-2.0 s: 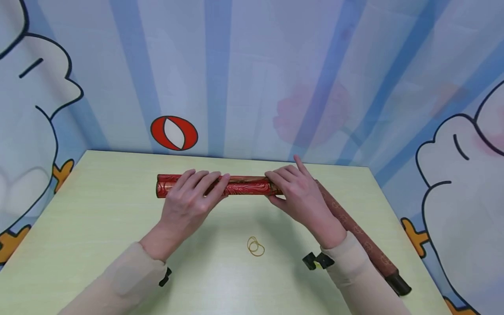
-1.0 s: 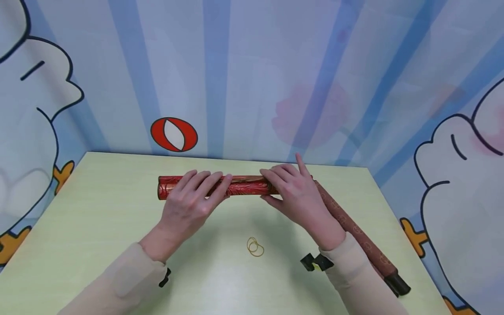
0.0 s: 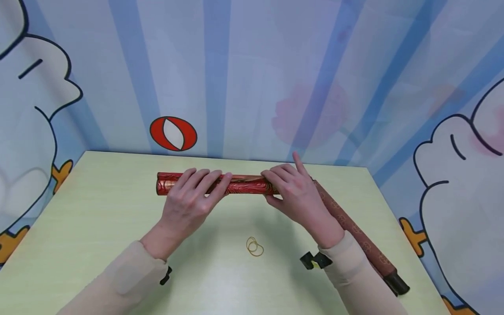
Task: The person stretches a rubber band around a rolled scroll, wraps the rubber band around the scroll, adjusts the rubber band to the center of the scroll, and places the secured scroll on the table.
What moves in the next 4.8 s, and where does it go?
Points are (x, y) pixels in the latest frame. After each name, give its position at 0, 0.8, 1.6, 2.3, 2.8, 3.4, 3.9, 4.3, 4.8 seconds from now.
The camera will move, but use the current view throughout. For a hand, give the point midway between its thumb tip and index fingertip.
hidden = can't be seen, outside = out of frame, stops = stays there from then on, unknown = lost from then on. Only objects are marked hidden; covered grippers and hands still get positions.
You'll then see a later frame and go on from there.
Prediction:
red and gold rolled scroll: (236, 184) (244, 187) (241, 185) (245, 188) (247, 189) (246, 188) (244, 188) (248, 190) (250, 192)
left hand: (228, 177) (234, 179) (232, 180) (237, 182) (238, 183) (239, 184) (239, 185) (241, 186) (243, 187)

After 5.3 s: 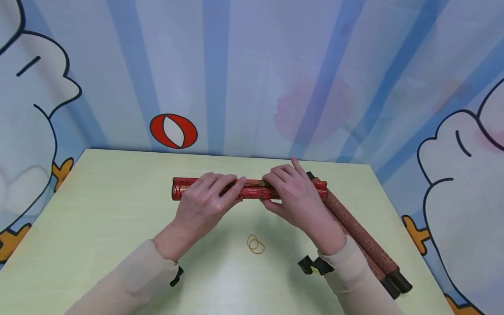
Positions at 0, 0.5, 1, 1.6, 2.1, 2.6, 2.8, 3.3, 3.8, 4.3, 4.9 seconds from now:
red and gold rolled scroll: (250, 189) (249, 191) (250, 191) (246, 191) (247, 191) (248, 191) (247, 190) (246, 190) (244, 191) (239, 193) (229, 192)
left hand: (243, 185) (243, 187) (243, 185) (240, 187) (241, 185) (243, 187) (241, 185) (240, 186) (239, 187) (234, 190) (226, 191)
right hand: (263, 188) (261, 190) (256, 190) (255, 192) (252, 190) stops

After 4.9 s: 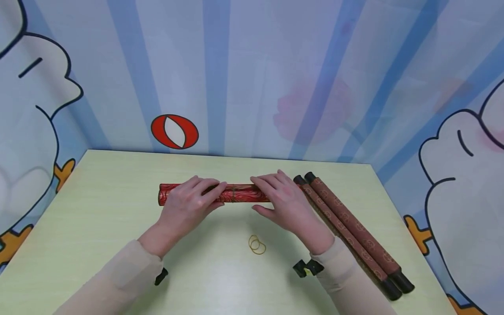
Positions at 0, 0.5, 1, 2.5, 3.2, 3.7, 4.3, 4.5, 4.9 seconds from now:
red and gold rolled scroll: (230, 192) (219, 183) (220, 175) (221, 168) stops
left hand: (227, 192) (218, 182) (219, 173) (219, 165) (219, 173) (221, 195) (224, 216) (225, 219) (226, 222)
right hand: (252, 191) (258, 195) (262, 202) (263, 211) (261, 215) (259, 225) (255, 235) stops

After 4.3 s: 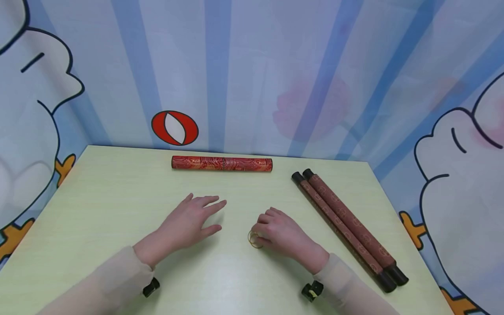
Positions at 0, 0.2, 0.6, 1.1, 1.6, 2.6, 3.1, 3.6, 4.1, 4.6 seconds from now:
yellow rubber band: (254, 239) (254, 238) (254, 240) (250, 221) (257, 202) (256, 189) (242, 199) (245, 195) (246, 195) (249, 189)
left hand: (224, 211) (225, 214) (226, 217) (232, 215) (249, 199) (248, 189) (248, 186) (249, 187) (243, 189) (235, 184)
right hand: (254, 230) (255, 231) (256, 232) (255, 213) (259, 194) (263, 187) (259, 187) (250, 190) (256, 187) (261, 186)

